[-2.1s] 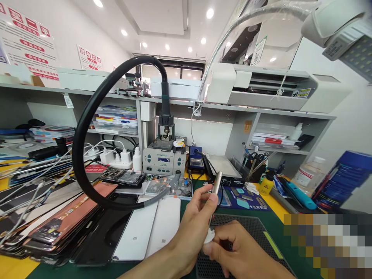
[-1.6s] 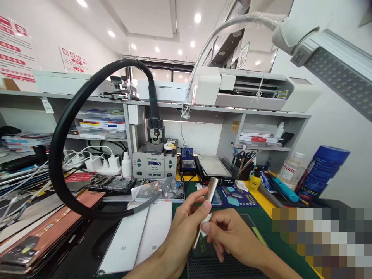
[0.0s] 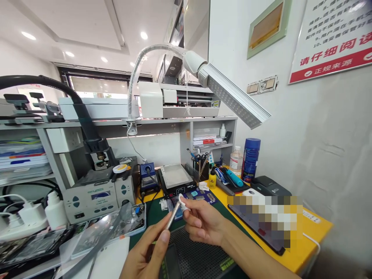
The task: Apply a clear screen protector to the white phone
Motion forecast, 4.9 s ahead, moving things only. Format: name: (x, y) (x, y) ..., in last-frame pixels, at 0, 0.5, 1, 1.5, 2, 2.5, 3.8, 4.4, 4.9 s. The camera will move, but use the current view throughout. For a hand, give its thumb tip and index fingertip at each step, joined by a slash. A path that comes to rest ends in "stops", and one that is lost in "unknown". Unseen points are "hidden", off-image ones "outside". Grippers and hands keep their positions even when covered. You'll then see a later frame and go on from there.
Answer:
white smartphone: (170, 223) (166, 227) (162, 231) (159, 234) (149, 230) hidden (144, 227) (148, 223) (149, 227)
small white cleaning wipe: (183, 203) (184, 201) (182, 198) (180, 206) (166, 237) (160, 249) hidden hidden hidden
right hand: (179, 195)/(185, 215) (181, 194)/(188, 212) (185, 193)/(186, 215) (177, 200)/(182, 223) (160, 236)/(173, 261) (149, 260)/(166, 274) unknown

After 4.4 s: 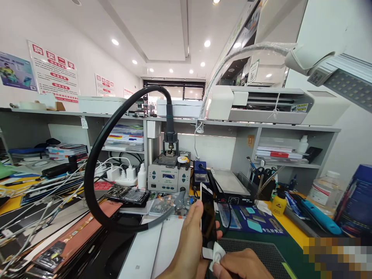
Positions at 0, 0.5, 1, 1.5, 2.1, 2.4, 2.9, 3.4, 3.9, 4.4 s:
white smartphone: (208, 218) (213, 223) (227, 225) (237, 231) (235, 244) (226, 240) (215, 231) (205, 219) stops
small white cleaning wipe: hidden hidden (230, 243) (248, 219) (247, 216) (247, 221) (260, 214) (253, 214) (255, 215) (258, 220)
left hand: (199, 200)/(207, 205) (216, 206)/(211, 204) (227, 221)/(224, 210) (241, 233)/(238, 225) (238, 225)/(235, 222) (222, 208)/(237, 233) (211, 201)/(232, 216) (202, 197)/(214, 200) stops

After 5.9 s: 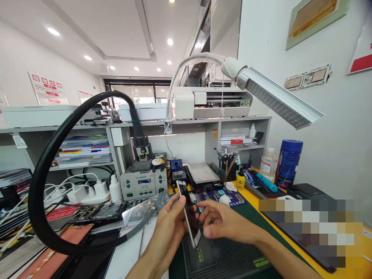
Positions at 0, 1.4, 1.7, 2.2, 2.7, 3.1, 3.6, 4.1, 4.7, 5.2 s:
white smartphone: (189, 213) (205, 238) stops
left hand: (186, 195)/(186, 192) (193, 262)/(188, 234) (191, 262)/(189, 235) (192, 260)/(191, 233) (191, 259)/(191, 228) (191, 258)/(187, 222) stops
right hand: (204, 235)/(195, 208) (235, 257)/(211, 221) (234, 258)/(211, 220) (235, 257)/(212, 217) (230, 243)/(213, 214) (222, 213)/(214, 212) (221, 211)/(215, 212) (221, 211)/(214, 213) (220, 212)/(214, 213) (221, 214)/(215, 213)

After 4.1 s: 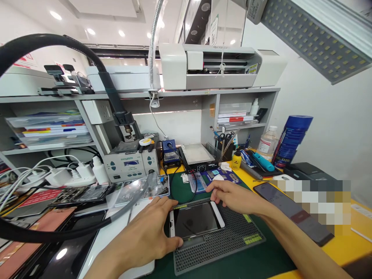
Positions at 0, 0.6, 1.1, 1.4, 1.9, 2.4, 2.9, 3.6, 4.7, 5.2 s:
left hand: (180, 239)/(178, 203) (181, 239)/(179, 204) (180, 238)/(179, 204) (180, 239)/(179, 204) (180, 239)/(179, 204) (180, 240)/(179, 204) (180, 239)/(179, 203) (180, 240)/(179, 204) (178, 229)/(177, 202) (180, 222)/(177, 202)
right hand: (214, 192)/(207, 193) (213, 193)/(207, 194) (214, 195)/(207, 194) (214, 195)/(207, 194) (214, 195)/(208, 195) (218, 228)/(204, 202) (226, 233)/(204, 198) (227, 233)/(212, 208) (224, 221)/(222, 209) (224, 215)/(223, 208)

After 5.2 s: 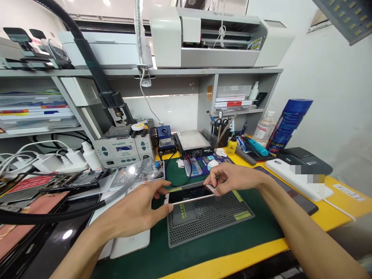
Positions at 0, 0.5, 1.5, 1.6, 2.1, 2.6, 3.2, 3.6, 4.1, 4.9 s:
white smartphone: (189, 195) (190, 196) (190, 187) (189, 185) (180, 184) (177, 185) (178, 185) (183, 192) (187, 196) (188, 196)
left hand: (174, 202)/(172, 185) (170, 207)/(171, 190) (173, 183)/(165, 159) (169, 171)/(160, 156) (182, 175)/(175, 166) (180, 178)/(176, 168) (181, 179)/(177, 167) (187, 187)/(181, 163) (194, 198)/(188, 165) (194, 199)/(189, 166)
right hand: (217, 195)/(216, 189) (218, 200)/(219, 191) (203, 211)/(190, 176) (198, 208)/(187, 175) (179, 196)/(176, 184) (180, 200)/(175, 184) (181, 203)/(175, 184) (185, 179)/(184, 162) (188, 182)/(185, 156) (190, 183)/(187, 163)

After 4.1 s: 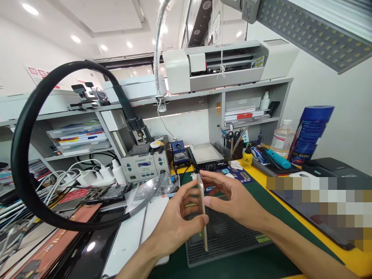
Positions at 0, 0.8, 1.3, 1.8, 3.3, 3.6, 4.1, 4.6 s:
right hand: (202, 198)/(198, 171) (204, 199)/(200, 179) (205, 199)/(206, 194) (206, 199)/(211, 195) (206, 199)/(215, 198) stops

